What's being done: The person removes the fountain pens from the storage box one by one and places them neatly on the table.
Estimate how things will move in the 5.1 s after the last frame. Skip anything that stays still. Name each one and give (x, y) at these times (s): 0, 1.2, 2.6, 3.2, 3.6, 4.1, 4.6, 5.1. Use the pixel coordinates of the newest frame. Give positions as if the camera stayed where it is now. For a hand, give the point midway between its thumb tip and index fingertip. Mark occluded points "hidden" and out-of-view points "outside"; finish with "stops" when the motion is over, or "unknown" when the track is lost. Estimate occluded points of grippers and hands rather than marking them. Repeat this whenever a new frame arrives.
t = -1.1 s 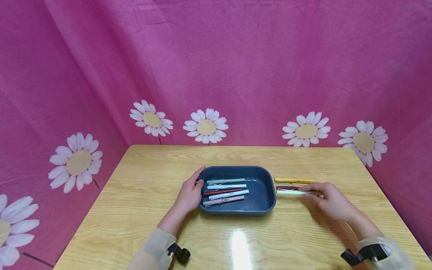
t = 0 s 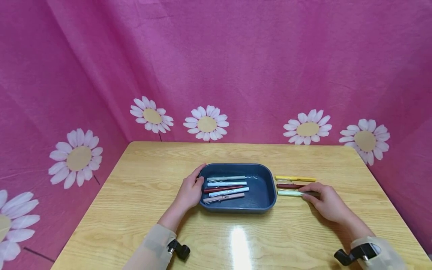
right hand: (299, 191) (298, 191) (274, 174) (264, 171) (259, 170) (255, 170) (251, 170) (243, 173)

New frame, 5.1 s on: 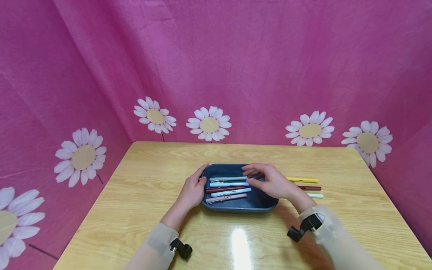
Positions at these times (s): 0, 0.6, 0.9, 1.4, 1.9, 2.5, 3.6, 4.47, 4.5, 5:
gray-green fountain pen: (228, 178) (228, 178) (228, 178) (228, 178) (228, 179) (230, 181) (228, 181) (239, 179) (240, 179) (252, 182)
right hand: (246, 173) (237, 175) (234, 175) (234, 177) (233, 179) (234, 180) (232, 179) (243, 179) (244, 179) (255, 182)

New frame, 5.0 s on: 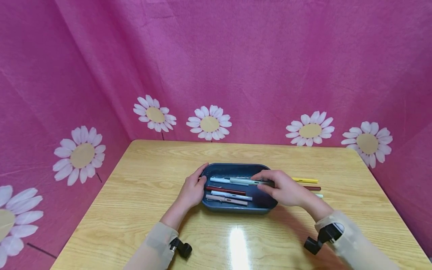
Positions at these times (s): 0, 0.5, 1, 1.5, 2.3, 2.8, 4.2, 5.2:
gray-green fountain pen: (252, 182) (260, 181) (272, 181) (282, 182) (301, 189) (306, 196) (303, 203) (305, 203)
right hand: (255, 181) (263, 181) (274, 182) (284, 182) (301, 188) (306, 194) (305, 200) (298, 185)

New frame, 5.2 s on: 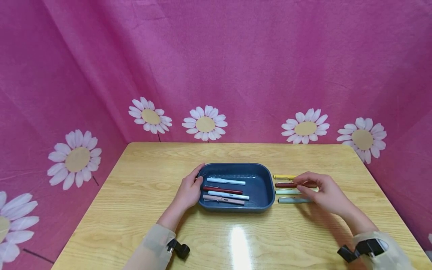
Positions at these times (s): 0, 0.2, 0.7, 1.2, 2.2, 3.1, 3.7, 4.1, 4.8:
right hand: (294, 182) (289, 179) (275, 175) (262, 171) (245, 170) (234, 174) (230, 176) stops

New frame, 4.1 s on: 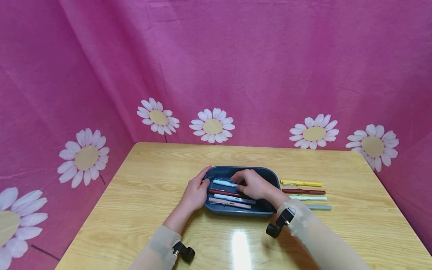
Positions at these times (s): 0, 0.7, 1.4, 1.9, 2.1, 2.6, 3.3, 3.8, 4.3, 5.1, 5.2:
light blue fountain pen: (232, 184) (232, 184) (235, 181) (243, 182) (248, 181) (262, 182) (286, 186) (304, 191) (311, 200) (311, 214) (311, 216)
right hand: (235, 182) (236, 181) (238, 179) (247, 181) (252, 181) (264, 182) (287, 187) (303, 191) (310, 199) (312, 212) (311, 213)

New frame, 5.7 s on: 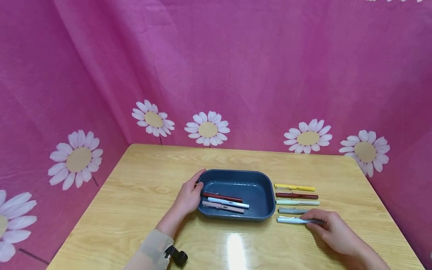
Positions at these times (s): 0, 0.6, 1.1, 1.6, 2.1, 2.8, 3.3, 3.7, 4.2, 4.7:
right hand: (302, 218) (303, 218) (302, 213) (291, 202) (274, 193) (256, 187) (244, 185) (238, 185) (232, 187) (226, 187)

